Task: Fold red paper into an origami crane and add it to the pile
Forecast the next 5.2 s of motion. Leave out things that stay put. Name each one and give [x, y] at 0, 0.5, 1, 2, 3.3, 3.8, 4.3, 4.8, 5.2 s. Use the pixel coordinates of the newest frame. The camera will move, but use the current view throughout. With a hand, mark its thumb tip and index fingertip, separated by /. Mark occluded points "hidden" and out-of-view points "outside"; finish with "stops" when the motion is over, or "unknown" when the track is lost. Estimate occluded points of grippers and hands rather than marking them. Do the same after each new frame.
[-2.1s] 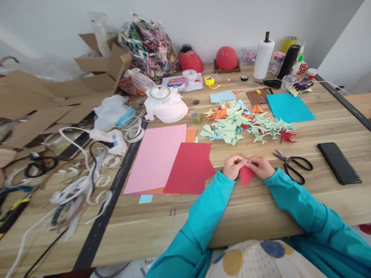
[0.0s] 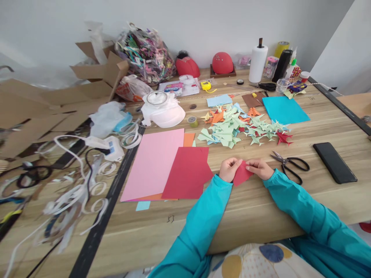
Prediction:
small folded red paper: [242, 174] [243, 176] [242, 175] [242, 180] [246, 181] [247, 178] stops
left hand: [243, 160]/[239, 168] [246, 163]/[241, 170] [244, 161]/[240, 169] [248, 165]/[242, 171] [250, 168]/[242, 174] [248, 165]/[245, 171] [248, 167]/[241, 173] [246, 163]/[241, 170] [249, 167]/[243, 170]
right hand: [246, 168]/[245, 171] [245, 167]/[246, 171] [244, 167]/[250, 172] [242, 173]/[246, 176] [245, 171]/[254, 175] [246, 167]/[255, 173] [244, 171]/[254, 176] [245, 170]/[250, 175] [243, 172]/[250, 175]

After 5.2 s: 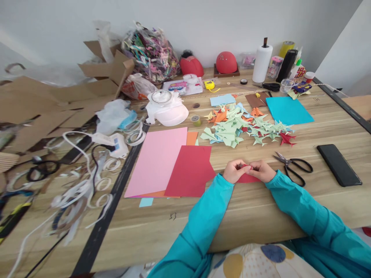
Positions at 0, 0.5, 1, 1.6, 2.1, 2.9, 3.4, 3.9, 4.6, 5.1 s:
small folded red paper: [248, 177] [244, 173] [245, 171] [249, 171] [256, 164] [249, 156] [249, 156] [251, 157] [253, 157] [254, 157]
left hand: [251, 167]/[246, 170] [247, 162]/[242, 170] [240, 157]/[241, 165] [245, 160]/[244, 167] [249, 164]/[247, 166] [246, 162]/[247, 166] [247, 162]/[246, 168] [248, 163]/[246, 170] [248, 163]/[247, 168] [245, 159]/[247, 166]
right hand: [245, 172]/[252, 175] [246, 171]/[253, 173] [248, 168]/[253, 170] [249, 164]/[251, 166] [252, 159]/[253, 159] [250, 165]/[251, 162] [249, 166]/[250, 160] [247, 168]/[250, 164] [248, 165]/[251, 154] [250, 163]/[255, 152]

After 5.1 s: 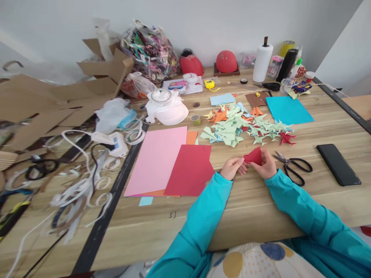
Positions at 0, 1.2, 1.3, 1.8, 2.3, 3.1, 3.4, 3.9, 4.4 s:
small folded red paper: [254, 157] [253, 158] [252, 157] [247, 155] [243, 159] [240, 157] stops
left hand: [245, 159]/[247, 166] [248, 162]/[247, 168] [247, 161]/[247, 168] [248, 164]/[248, 168] [250, 170]/[250, 168] [250, 164]/[249, 161] stops
right hand: [249, 162]/[254, 151] [249, 163]/[254, 151] [248, 163]/[255, 149] [252, 162]/[254, 148] [250, 164]/[251, 153] [247, 165]/[247, 160] stops

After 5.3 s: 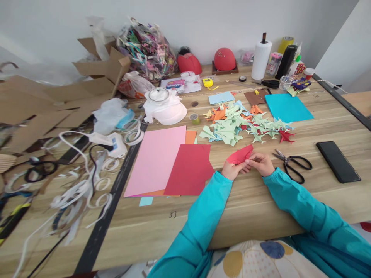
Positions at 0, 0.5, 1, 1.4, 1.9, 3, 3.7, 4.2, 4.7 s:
small folded red paper: [241, 156] [242, 155] [245, 158] [247, 159] [247, 159] [249, 155] [247, 153] [250, 157] [249, 161]
left hand: [250, 162]/[250, 162] [252, 164]/[250, 166] [253, 167]/[251, 170] [254, 169]/[250, 171] [255, 169]/[251, 172] [253, 167]/[250, 171] [251, 165]/[249, 168] [254, 169]/[250, 172] [249, 163]/[249, 167]
right hand: [247, 162]/[249, 162] [248, 161]/[251, 163] [247, 164]/[249, 165] [247, 162]/[248, 166] [248, 161]/[250, 167] [246, 165]/[249, 174] [247, 161]/[255, 171] [248, 161]/[251, 167] [248, 161]/[250, 168]

